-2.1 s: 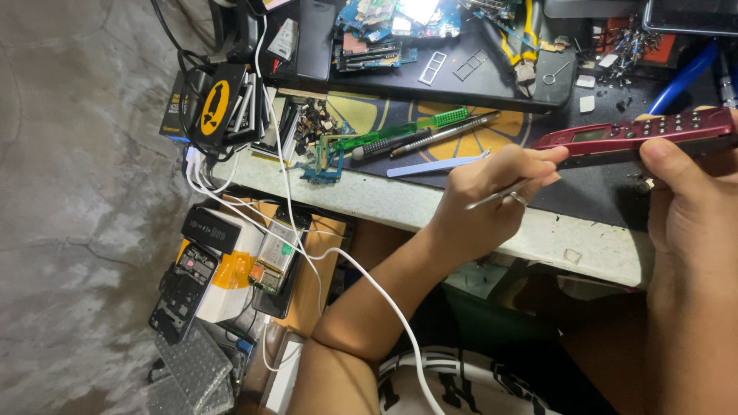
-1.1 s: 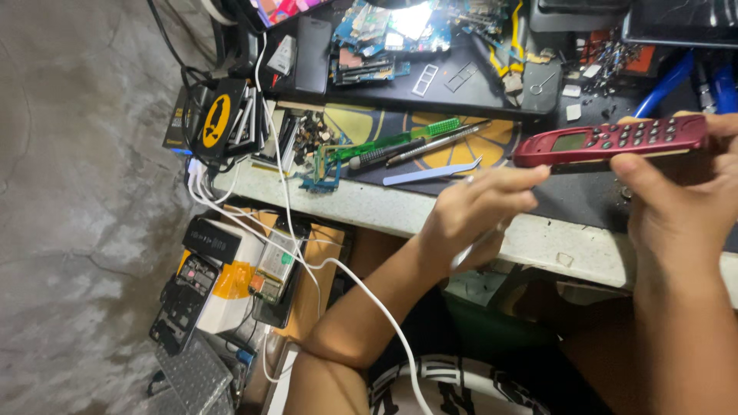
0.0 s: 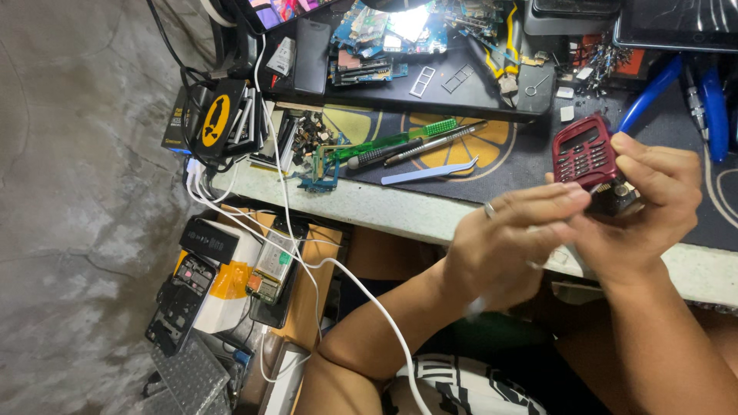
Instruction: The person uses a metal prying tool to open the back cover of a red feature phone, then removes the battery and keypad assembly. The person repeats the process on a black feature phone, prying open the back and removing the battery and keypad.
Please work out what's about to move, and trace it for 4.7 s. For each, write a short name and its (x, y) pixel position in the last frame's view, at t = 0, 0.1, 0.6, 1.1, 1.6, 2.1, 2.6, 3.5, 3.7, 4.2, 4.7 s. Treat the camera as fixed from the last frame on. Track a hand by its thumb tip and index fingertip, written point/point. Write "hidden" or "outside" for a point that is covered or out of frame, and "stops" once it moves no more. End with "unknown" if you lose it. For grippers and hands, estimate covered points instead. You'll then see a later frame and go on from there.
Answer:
red and black feature phone: (588, 159) (584, 158) (554, 148) (551, 154) (549, 158) (546, 151) (564, 156) (600, 152) (592, 159) stops
metal prying tool: (502, 284) (488, 238) (540, 285) (474, 261) (498, 289) (520, 248) (450, 287) (494, 215) (484, 203) (476, 224) (459, 206)
left hand: (559, 229)/(557, 220) (550, 214)/(541, 200) (568, 230)/(558, 231) (532, 221)/(526, 217) (540, 237)/(539, 231) (523, 215)/(535, 199) (506, 233)/(501, 230) (502, 204)/(522, 186) (485, 199)/(513, 182) (480, 207)/(507, 191) (494, 196)/(498, 191)
right hand: (549, 193)/(624, 161) (542, 195)/(619, 160) (551, 181)/(596, 162) (525, 183)/(580, 163) (536, 180)/(574, 172) (533, 181)/(558, 171) (592, 169)/(652, 97) (561, 179)/(630, 134) (558, 179)/(622, 138) (566, 167)/(626, 135) (563, 166)/(622, 136)

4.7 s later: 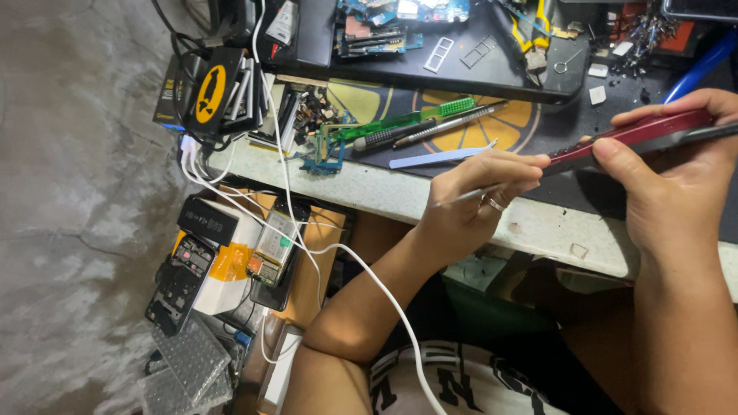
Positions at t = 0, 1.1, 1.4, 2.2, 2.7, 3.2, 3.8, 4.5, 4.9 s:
red and black feature phone: (628, 138) (628, 138) (625, 138) (644, 141) (638, 137) (643, 134) (654, 100) (621, 110) (590, 114)
metal prying tool: (484, 191) (499, 238) (542, 193) (513, 195) (504, 140) (497, 200) (557, 213) (500, 186) (484, 146)
left hand: (526, 181)/(531, 176) (538, 207)/(548, 194) (538, 212)/(540, 206) (558, 174)/(537, 177) (553, 157)/(528, 148) (560, 180)/(544, 184) (582, 207)/(569, 209) (541, 173)/(543, 171) (525, 151)/(514, 148)
right hand: (599, 149)/(672, 116) (602, 160)/(664, 128) (606, 153)/(675, 124) (607, 165)/(667, 129) (601, 161)/(659, 137) (611, 153)/(684, 116) (605, 166)/(715, 78) (554, 183)/(691, 81) (544, 183)/(654, 79)

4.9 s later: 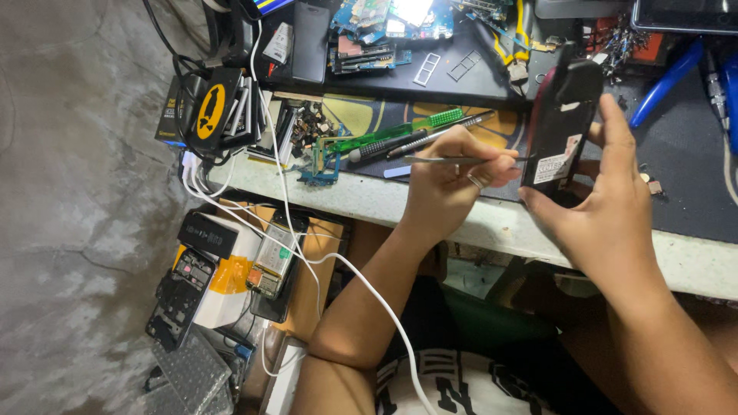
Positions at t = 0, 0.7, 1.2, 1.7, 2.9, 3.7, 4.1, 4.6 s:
red and black feature phone: (562, 127) (554, 136) (642, 142) (635, 107) (612, 68) (640, 85) stops
metal prying tool: (467, 159) (464, 170) (561, 209) (545, 159) (532, 143) (551, 127) (551, 130) (558, 137)
left hand: (504, 163)/(494, 160) (505, 178)/(494, 171) (544, 248)/(548, 221) (512, 193)/(538, 146) (524, 154)/(509, 115) (522, 153)/(542, 106) (529, 148)/(537, 128) (536, 157)/(539, 115)
right hand: (524, 192)/(615, 94) (524, 195)/(584, 111) (634, 183)/(680, 121) (627, 132)/(674, 88) (581, 102)/(621, 59) (601, 85)/(656, 48) (606, 88)/(660, 51) (612, 86)/(656, 52)

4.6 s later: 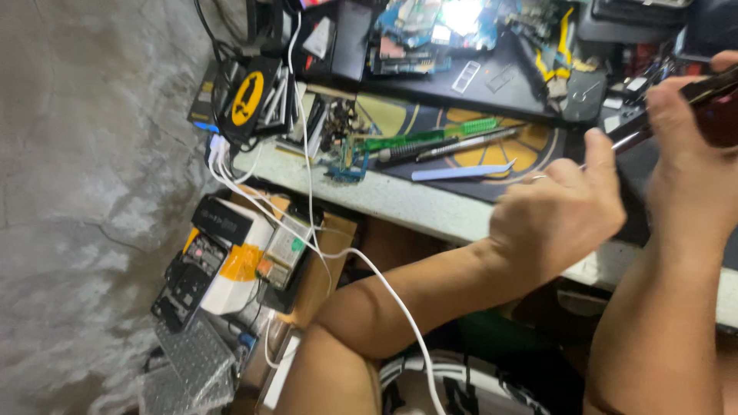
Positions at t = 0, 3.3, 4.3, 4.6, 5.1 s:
red and black feature phone: (683, 106) hidden (667, 173) (691, 158) (692, 157)
metal prying tool: (605, 150) (582, 164) (590, 177) (590, 174) (565, 175)
left hand: (579, 168)/(588, 126) (570, 177)/(573, 156) (560, 175)/(602, 153) (559, 181)/(597, 156) (549, 192)/(572, 161)

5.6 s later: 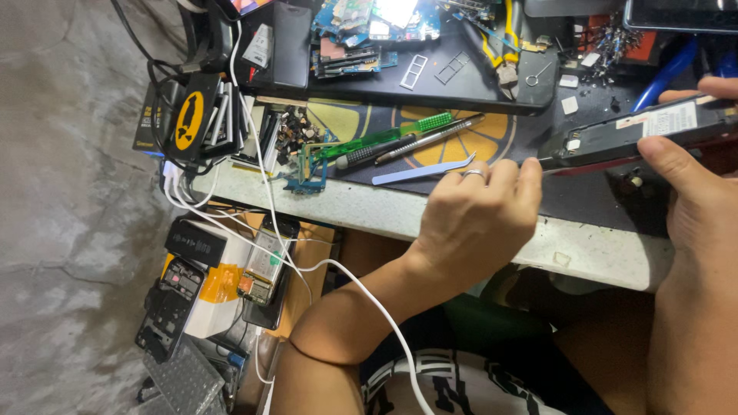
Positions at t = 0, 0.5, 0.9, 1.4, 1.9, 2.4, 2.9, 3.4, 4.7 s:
red and black feature phone: (640, 138) (634, 142) (627, 141) (623, 146) (580, 119) (601, 142) (604, 143) (605, 137) hidden
metal prying tool: (540, 173) (550, 174) (549, 173) (534, 178) (528, 94) (580, 125) (567, 134) (564, 117) (503, 218)
left hand: (519, 189)/(525, 161) (528, 195)/(538, 164) (528, 201)/(537, 164) (540, 171)/(531, 135) (583, 135)/(574, 66) (610, 197)/(624, 91) (603, 190)/(607, 100) (610, 186)/(606, 97) (494, 227)/(491, 217)
right hand: (636, 147)/(696, 104) (648, 149)/(691, 132) (647, 152)/(684, 141) (658, 149)/(685, 138) (570, 187)/(637, 119) (615, 169)/(640, 107) (611, 174)/(647, 119) (604, 165)/(659, 125) unknown

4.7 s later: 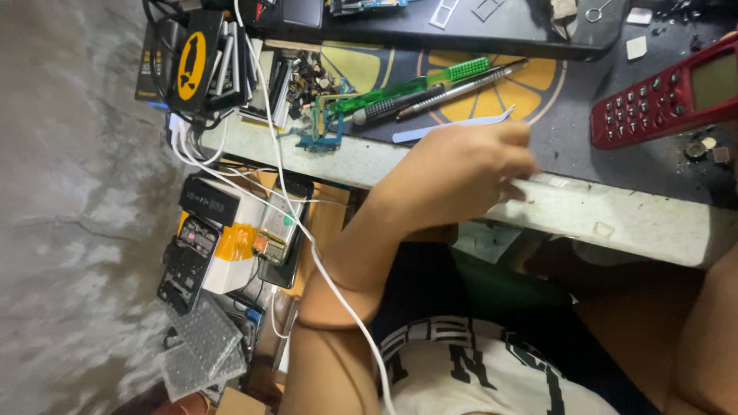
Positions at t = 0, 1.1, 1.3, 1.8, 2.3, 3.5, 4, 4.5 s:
red and black feature phone: hidden hidden outside (708, 107) (658, 100) (648, 117) (692, 134) (680, 144)
metal prying tool: (536, 181) (660, 79) (648, 80) (706, 113) (622, 71) (619, 74) (604, 96) (582, 74)
left hand: (525, 191)/(523, 179) (630, 78)/(629, 70) (620, 77)/(619, 74) (695, 185)/(724, 43) (675, 153)/(658, 55) (662, 155)/(671, 55) (633, 140)/(649, 110) (616, 97)/(643, 70)

